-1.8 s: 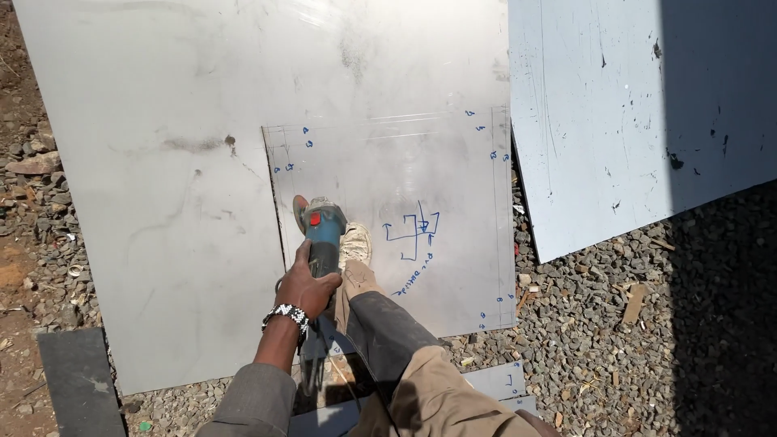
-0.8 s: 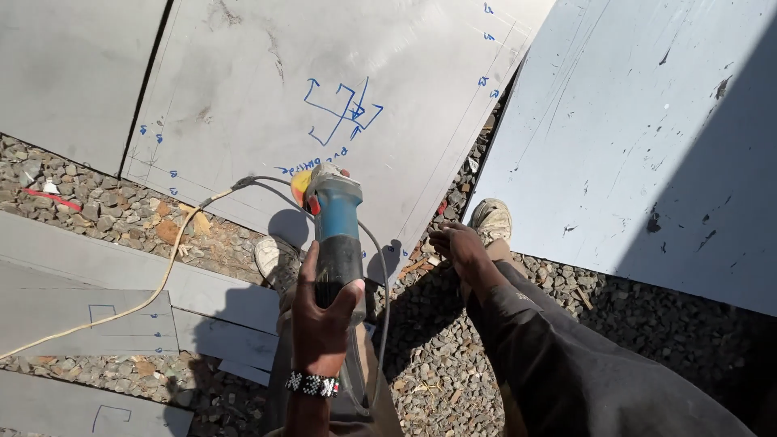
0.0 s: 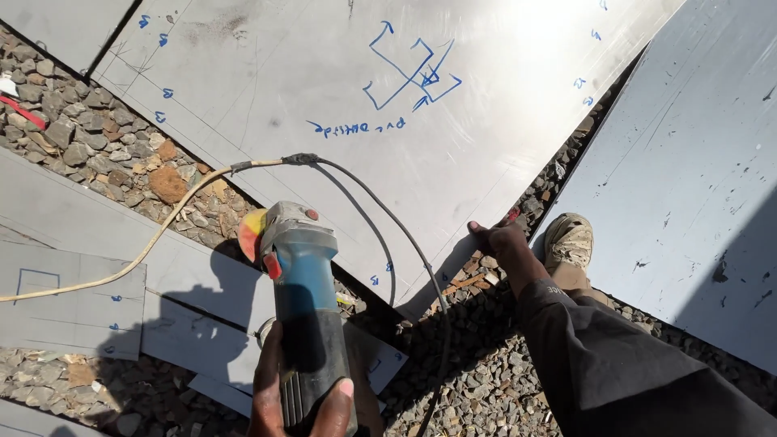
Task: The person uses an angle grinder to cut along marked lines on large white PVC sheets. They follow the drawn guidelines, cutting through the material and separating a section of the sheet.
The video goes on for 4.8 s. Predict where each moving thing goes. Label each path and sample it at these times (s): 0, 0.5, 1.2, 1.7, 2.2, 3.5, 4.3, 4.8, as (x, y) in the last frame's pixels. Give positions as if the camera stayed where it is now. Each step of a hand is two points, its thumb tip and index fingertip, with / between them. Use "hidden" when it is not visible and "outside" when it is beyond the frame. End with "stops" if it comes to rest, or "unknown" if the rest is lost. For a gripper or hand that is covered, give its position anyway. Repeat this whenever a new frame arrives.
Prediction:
blue and black corded angle grinder: (303, 303) (493, 319) outside outside outside outside (728, 14) (709, 43)
large grey-white sheet with blue markings: (352, 91) outside stops
left hand: (350, 385)/(280, 336) (579, 403)/(451, 349) outside outside outside outside/(742, 12) outside outside/(736, 26)
right hand: (465, 235)/(478, 233) (535, 266)/(534, 272) outside outside outside outside (704, 60)/(669, 42) (681, 81)/(649, 83)

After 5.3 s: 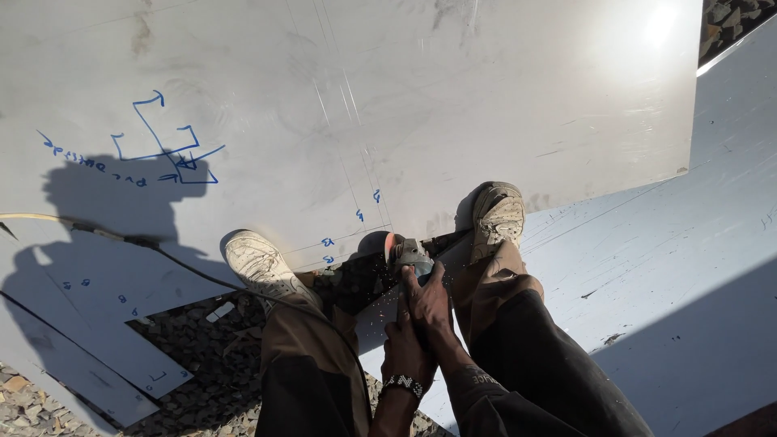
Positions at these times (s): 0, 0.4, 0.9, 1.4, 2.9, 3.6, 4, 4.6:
blue and black corded angle grinder: (415, 285) (412, 277) (412, 278) (410, 275) (404, 257) (403, 250) (406, 252) (401, 242)
left hand: (432, 343)/(399, 296) (430, 336)/(394, 289) (431, 334)/(398, 293) (430, 330)/(396, 289) (427, 316)/(393, 274) (428, 309)/(391, 270) (429, 308)/(395, 271) (424, 305)/(394, 269)
right hand: (418, 294)/(409, 264) (398, 267)/(425, 256) (399, 268)/(425, 260) (402, 260)/(424, 256) (398, 244)/(423, 238) (396, 238)/(427, 226) (397, 244)/(427, 231) (397, 229)/(422, 222)

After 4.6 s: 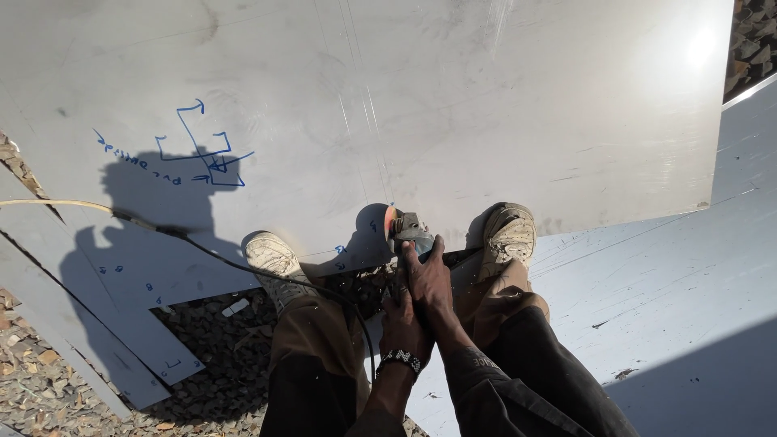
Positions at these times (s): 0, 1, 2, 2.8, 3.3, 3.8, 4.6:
blue and black corded angle grinder: (412, 255) (412, 251) (412, 245) (409, 242) (410, 246) (408, 236) (406, 225)
left hand: (428, 318)/(403, 281) (432, 311)/(399, 265) (443, 306)/(400, 265) (433, 305)/(393, 257) (434, 303)/(400, 259) (429, 302)/(389, 257) (432, 286)/(401, 254)
right hand: (407, 242)/(433, 237) (407, 238)/(434, 233) (406, 230)/(436, 227) (402, 223)/(434, 226) (406, 252)/(421, 238) (399, 239)/(424, 225) (399, 212)/(433, 210)

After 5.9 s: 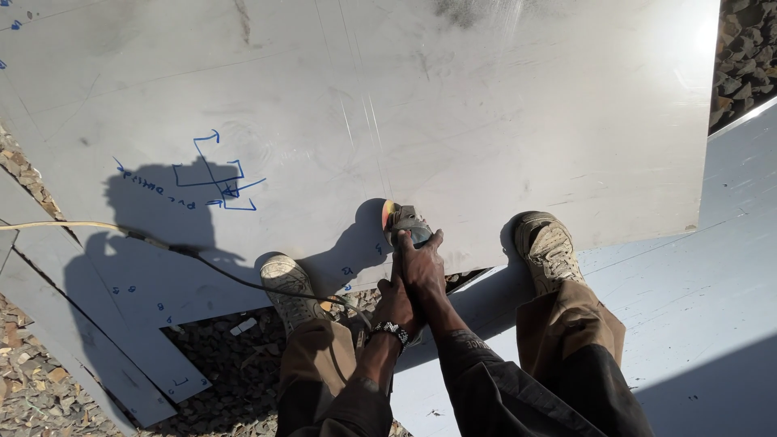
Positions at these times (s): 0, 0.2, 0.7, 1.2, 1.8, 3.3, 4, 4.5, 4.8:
blue and black corded angle grinder: (408, 243) (412, 249) (404, 234) (411, 237) (411, 234) (406, 215) stops
left hand: (422, 304)/(406, 280) (428, 302)/(413, 276) (414, 299)/(401, 275) (427, 299)/(408, 280) (428, 294)/(407, 276) (423, 282)/(404, 262) (425, 284)/(405, 265) (421, 283)/(405, 263) (418, 283)/(405, 262)
right hand: (402, 229)/(440, 235) (403, 235)/(441, 242) (397, 230)/(428, 225) (403, 226)/(434, 228) (403, 240)/(437, 235) (396, 204)/(428, 205) (399, 211)/(429, 208) (398, 206)/(428, 206) (393, 217)/(414, 206)

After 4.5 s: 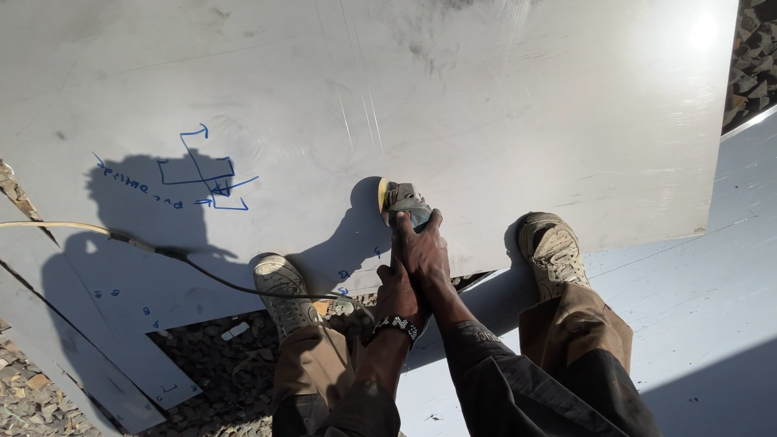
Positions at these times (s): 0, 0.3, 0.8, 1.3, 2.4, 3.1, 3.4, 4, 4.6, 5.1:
blue and black corded angle grinder: (407, 222) (408, 220) (404, 213) (400, 208) (401, 201) (401, 196) (396, 198) (348, 224) (393, 218) (404, 189)
left hand: (423, 291)/(406, 270) (420, 290)/(406, 268) (416, 286)/(403, 263) (416, 280)/(400, 256) (426, 272)/(404, 250) (412, 268)/(398, 247) (411, 269)/(396, 246) (355, 298)/(345, 255) (396, 303)/(383, 246) (424, 262)/(392, 208)
right hand: (399, 209)/(430, 209) (394, 220)/(416, 209) (395, 202)/(425, 206) (392, 188)/(423, 193) (393, 184)/(426, 186) (391, 176)/(425, 177) (387, 184)/(423, 188) (318, 209)/(379, 228) (383, 202)/(416, 222) (403, 178)/(423, 195)

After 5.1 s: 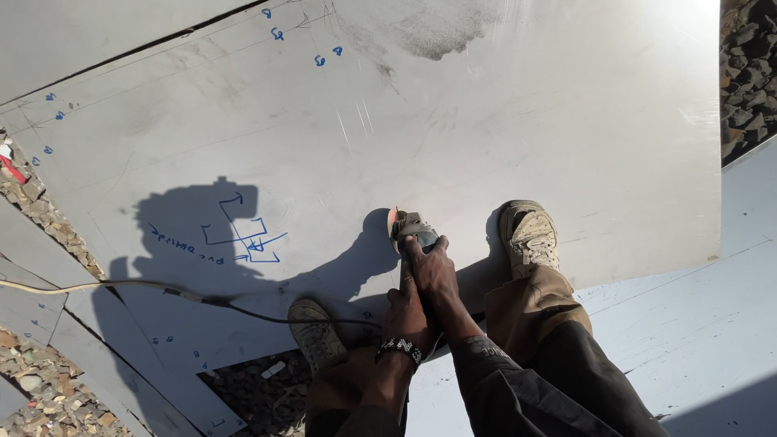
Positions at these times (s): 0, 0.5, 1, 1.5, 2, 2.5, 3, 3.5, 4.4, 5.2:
blue and black corded angle grinder: (413, 245) (417, 238) (417, 234) (413, 227) (415, 223) (413, 220) (411, 216) (407, 209) (408, 205) (406, 199)
left hand: (436, 312)/(403, 262) (443, 304)/(406, 256) (439, 307)/(406, 263) (429, 296)/(401, 253) (432, 290)/(404, 245) (429, 291)/(404, 246) (417, 287)/(400, 244) (409, 285)/(395, 239) (412, 277)/(396, 231) (411, 272)/(395, 223)
right hand: (411, 237)/(431, 247) (412, 233)/(434, 237) (410, 230)/(435, 235) (407, 221)/(432, 225) (411, 215)/(429, 225) (406, 213)/(430, 218) (404, 210)/(426, 216) (401, 200)/(425, 207) (401, 198)/(423, 205) (400, 193)/(422, 198)

